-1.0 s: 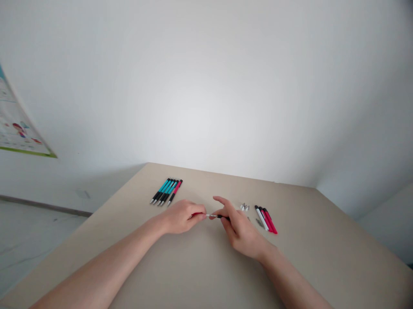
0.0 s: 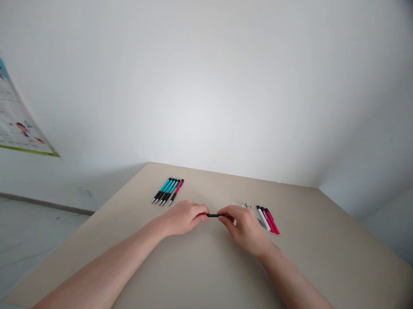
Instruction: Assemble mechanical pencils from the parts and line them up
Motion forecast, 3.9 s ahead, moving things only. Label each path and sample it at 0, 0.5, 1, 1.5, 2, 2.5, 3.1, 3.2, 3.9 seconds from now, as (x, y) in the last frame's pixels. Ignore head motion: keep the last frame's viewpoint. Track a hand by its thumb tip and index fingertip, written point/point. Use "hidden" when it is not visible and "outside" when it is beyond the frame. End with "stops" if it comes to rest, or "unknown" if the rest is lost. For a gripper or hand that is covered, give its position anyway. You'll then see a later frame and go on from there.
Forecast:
right hand: (222, 216)/(218, 219) (221, 216)/(221, 229) (219, 218)/(219, 225) (218, 218)/(221, 231) (216, 218)/(223, 233) (216, 218)/(225, 234) (217, 217)/(231, 234) (217, 216)/(231, 233) (216, 217)/(228, 234)

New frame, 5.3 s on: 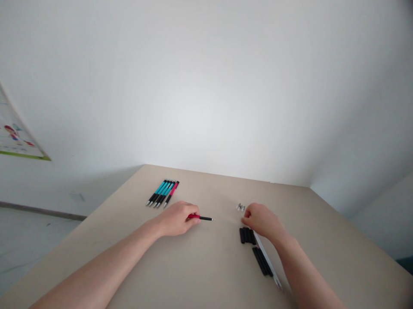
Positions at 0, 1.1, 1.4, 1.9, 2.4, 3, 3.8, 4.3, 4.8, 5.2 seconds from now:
black lower barrel tube: (206, 219) (206, 219) (206, 219) (206, 213) (205, 213) (204, 212) (205, 211) (205, 211) (203, 213) hidden
black rubber grip sleeve: (242, 235) (243, 230) (234, 229) (221, 212) (217, 212) (216, 213) (225, 204) (217, 210) (212, 215) (208, 210)
left hand: (199, 220)/(196, 222) (199, 220)/(197, 222) (199, 221)/(197, 222) (198, 214)/(197, 217) (199, 215)/(197, 217) (198, 214)/(196, 217) (198, 212)/(197, 214) (198, 212)/(197, 215) (199, 215)/(199, 217) (196, 212)/(196, 213)
right hand: (248, 219)/(247, 221) (245, 234)/(240, 229) (235, 231)/(234, 231) (226, 212)/(227, 210) (223, 215)/(220, 212) (219, 215)/(214, 214) (223, 207)/(220, 204) (218, 212)/(219, 207) (212, 218)/(208, 212) (219, 215)/(215, 207)

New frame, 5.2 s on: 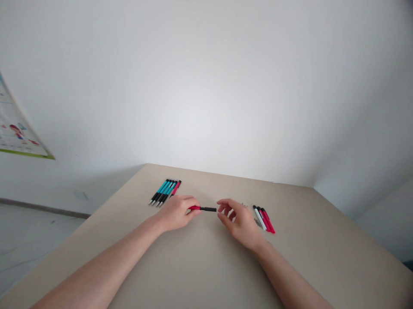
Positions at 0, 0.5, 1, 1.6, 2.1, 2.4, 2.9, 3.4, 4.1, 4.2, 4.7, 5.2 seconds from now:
silver metal cone tip: hidden hidden hidden hidden hidden hidden hidden (246, 207) (225, 205) (219, 208) (214, 211) (212, 212)
left hand: (199, 211)/(198, 212) (200, 212)/(199, 213) (201, 214)/(200, 216) (201, 216)/(201, 218) (205, 216)/(205, 218) (203, 214)/(201, 218) (201, 214)/(199, 218) (201, 214)/(197, 219) (199, 212)/(194, 218) stops
right hand: (222, 214)/(217, 206) (219, 215)/(214, 214) (216, 217)/(212, 217) (216, 220)/(209, 216) (213, 218)/(209, 220) (229, 202)/(228, 208) (253, 199)/(247, 199) (253, 207)/(247, 206) (227, 203)/(225, 203) (220, 207)/(219, 208) (215, 212)/(214, 213) (216, 213)/(212, 216)

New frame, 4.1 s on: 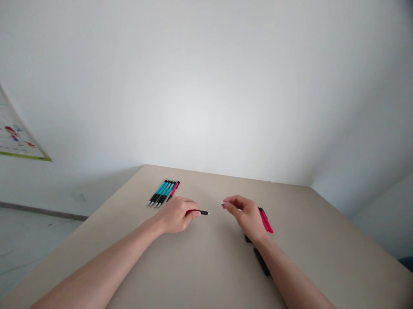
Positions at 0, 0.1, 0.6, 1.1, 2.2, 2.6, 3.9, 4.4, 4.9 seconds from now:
pink mechanical pencil body: (193, 211) (192, 210) (192, 210) (193, 210) (193, 213) (193, 213) (194, 215) (202, 209) (203, 200)
black rubber grip sleeve: (203, 212) (203, 211) (204, 211) (203, 212) (204, 215) (204, 216) (205, 217) (212, 211) (219, 204)
silver metal cone tip: (223, 205) (217, 209) (212, 212) (210, 213) (211, 216) (211, 216) hidden hidden hidden
left hand: (198, 213)/(193, 219) (197, 212)/(192, 218) (198, 212)/(192, 218) (199, 211)/(192, 218) (200, 215)/(193, 221) (200, 215)/(194, 221) (201, 216)/(195, 223) (199, 206)/(194, 217) (191, 187)/(186, 207)
right hand: (226, 204)/(224, 204) (219, 208)/(217, 208) (213, 212)/(212, 213) (214, 214)/(210, 216) (211, 219)/(210, 225) (211, 220)/(209, 224) (212, 220)/(214, 233) (219, 209)/(225, 224) (227, 203)/(239, 219)

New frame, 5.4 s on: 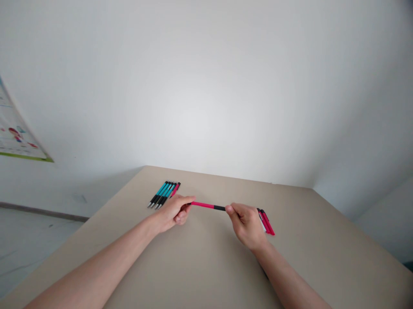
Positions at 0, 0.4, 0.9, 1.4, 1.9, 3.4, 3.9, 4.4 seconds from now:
pink mechanical pencil body: (203, 204) (203, 204) (202, 206) (202, 207) (205, 203) (201, 215) (201, 216) (204, 207)
black rubber grip sleeve: (219, 208) (220, 208) (219, 208) (218, 209) (221, 207) (201, 237) (201, 238) (204, 227)
silver metal cone tip: hidden hidden hidden hidden hidden (201, 252) (201, 253) (204, 241)
left hand: (196, 198)/(187, 212) (197, 198)/(189, 209) (194, 198)/(185, 215) (193, 202)/(187, 211) (197, 203)/(194, 207) (206, 211)/(204, 196) (206, 212)/(204, 198) (209, 214)/(204, 219)
right hand: (228, 206)/(239, 223) (228, 205)/(239, 223) (227, 207)/(236, 224) (226, 208)/(237, 224) (228, 205)/(240, 223) (204, 245)/(206, 260) (205, 245)/(206, 259) (204, 231)/(207, 244)

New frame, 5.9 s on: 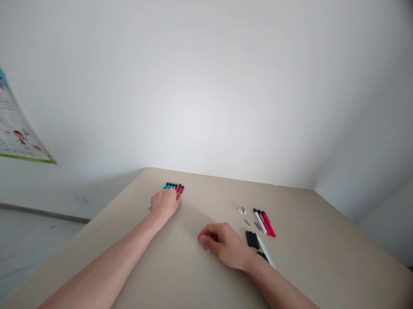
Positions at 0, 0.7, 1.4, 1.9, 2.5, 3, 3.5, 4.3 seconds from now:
left hand: (177, 196)/(173, 199) (176, 195)/(172, 195) (175, 196)/(171, 197) (178, 196)/(170, 183) (177, 194)/(176, 186) (178, 196)/(180, 188) stops

